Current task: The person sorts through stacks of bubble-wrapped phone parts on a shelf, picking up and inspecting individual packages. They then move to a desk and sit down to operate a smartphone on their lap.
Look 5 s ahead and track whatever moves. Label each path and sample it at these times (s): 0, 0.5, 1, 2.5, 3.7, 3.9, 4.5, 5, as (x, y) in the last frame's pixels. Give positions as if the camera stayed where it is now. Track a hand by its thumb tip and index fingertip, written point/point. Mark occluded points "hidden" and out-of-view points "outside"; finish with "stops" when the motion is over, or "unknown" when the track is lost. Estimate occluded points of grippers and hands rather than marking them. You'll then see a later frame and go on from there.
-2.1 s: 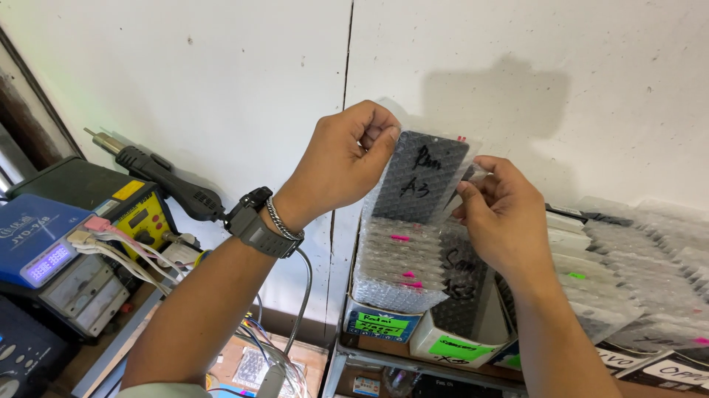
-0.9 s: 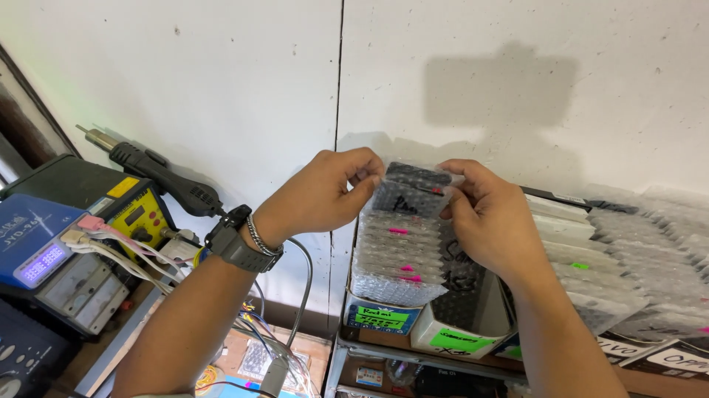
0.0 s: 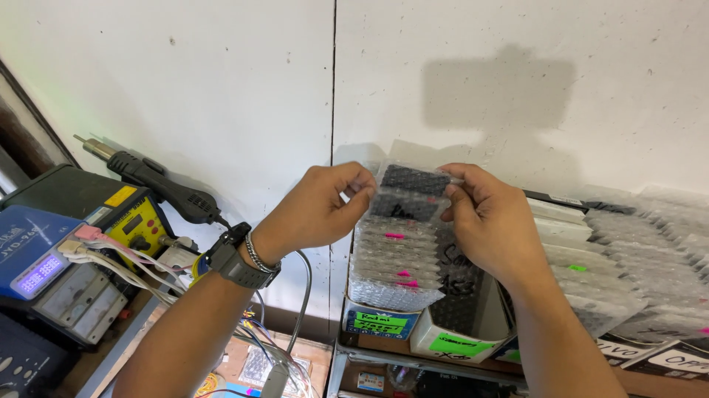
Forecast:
bubble-wrapped screen marked Rmi Note 11: hidden hidden hidden hidden (429, 171) (409, 194) hidden hidden
left hand: (369, 192)/(374, 196) (369, 183)/(374, 187) (365, 198)/(374, 202) (370, 187)/(374, 179) (365, 184)/(370, 179) (367, 169)/(373, 168) (371, 171)/(377, 159) (369, 174)/(377, 172)
right hand: (459, 190)/(439, 175) (457, 192)/(438, 177) (453, 199)/(433, 186) (471, 164)/(462, 150) (486, 162)/(477, 142) (453, 191)/(431, 179) (483, 164)/(472, 145) (476, 165)/(467, 143)

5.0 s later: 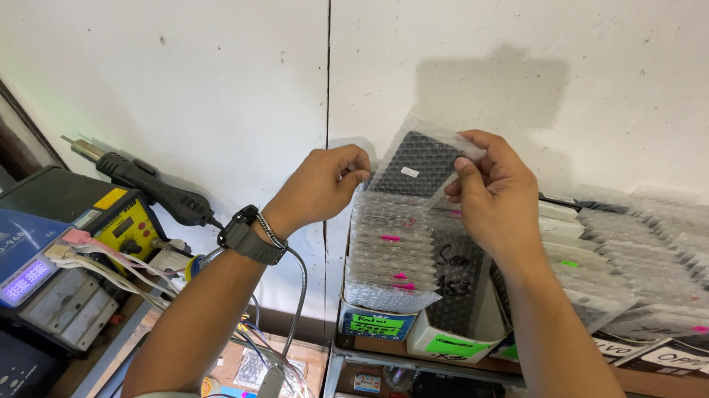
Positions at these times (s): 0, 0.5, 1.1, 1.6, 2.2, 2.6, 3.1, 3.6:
bubble-wrapped screen marked Rmi: hidden (397, 164) (411, 167) hidden hidden hidden hidden hidden
bubble-wrapped screen marked 13C: hidden hidden hidden (397, 157) (415, 162) hidden hidden hidden
left hand: (362, 172)/(370, 171) (369, 132)/(375, 131) (363, 170)/(369, 168) (371, 119)/(376, 122) (356, 177)/(367, 170) (360, 138)/(368, 138) (364, 125)/(373, 128) (369, 144)/(384, 135)
right hand: (469, 163)/(459, 141) (450, 175)/(453, 139) (449, 166)/(434, 149) (434, 168)/(452, 129) (451, 158)/(443, 136) (429, 189)/(405, 177) (429, 198)/(408, 182) (425, 200)/(409, 184)

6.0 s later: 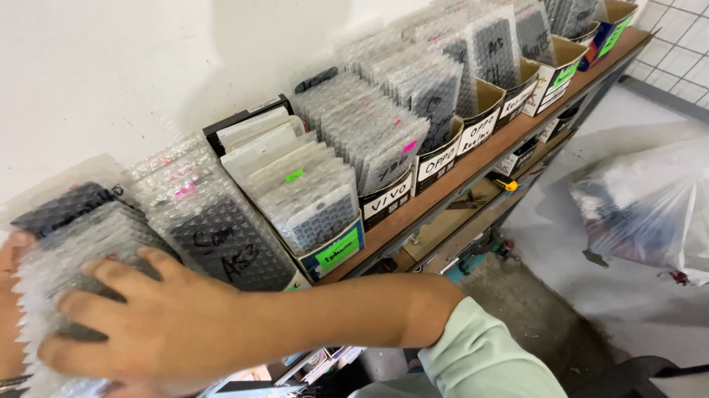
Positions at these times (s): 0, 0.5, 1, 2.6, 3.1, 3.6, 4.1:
right hand: outside/(52, 349) (71, 368)/(52, 302) (98, 389)/(64, 305) outside unknown

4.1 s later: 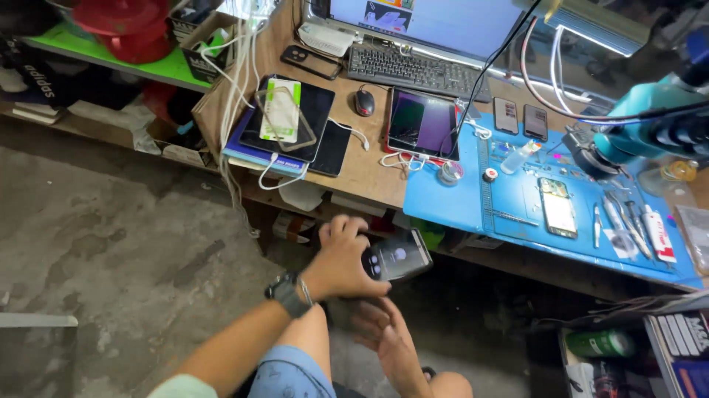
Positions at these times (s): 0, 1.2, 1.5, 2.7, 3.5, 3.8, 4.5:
black smartphone: (392, 258) outside outside outside outside outside outside
left hand: (387, 288)/(364, 254) (326, 363)/(300, 388) (320, 361)/(318, 366) (313, 388)/(315, 387) (312, 390)/(311, 391) (315, 396)/(312, 397) outside/(320, 391)
right hand: (387, 326)/(378, 300) (354, 371)/(331, 375) outside outside outside outside outside

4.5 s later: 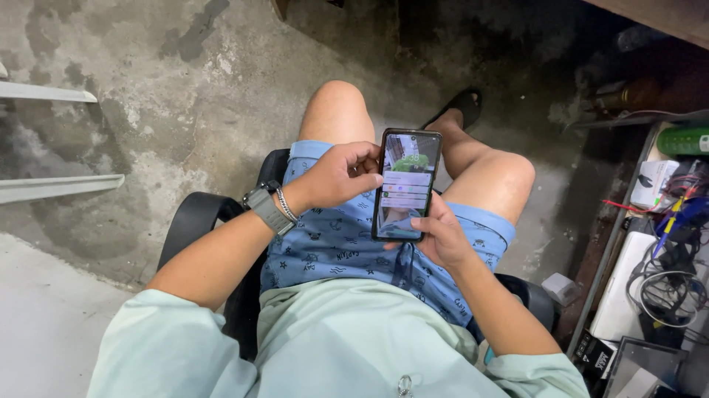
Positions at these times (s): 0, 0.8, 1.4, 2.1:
left hand: (383, 178)/(390, 164) (386, 196)/(390, 173) stops

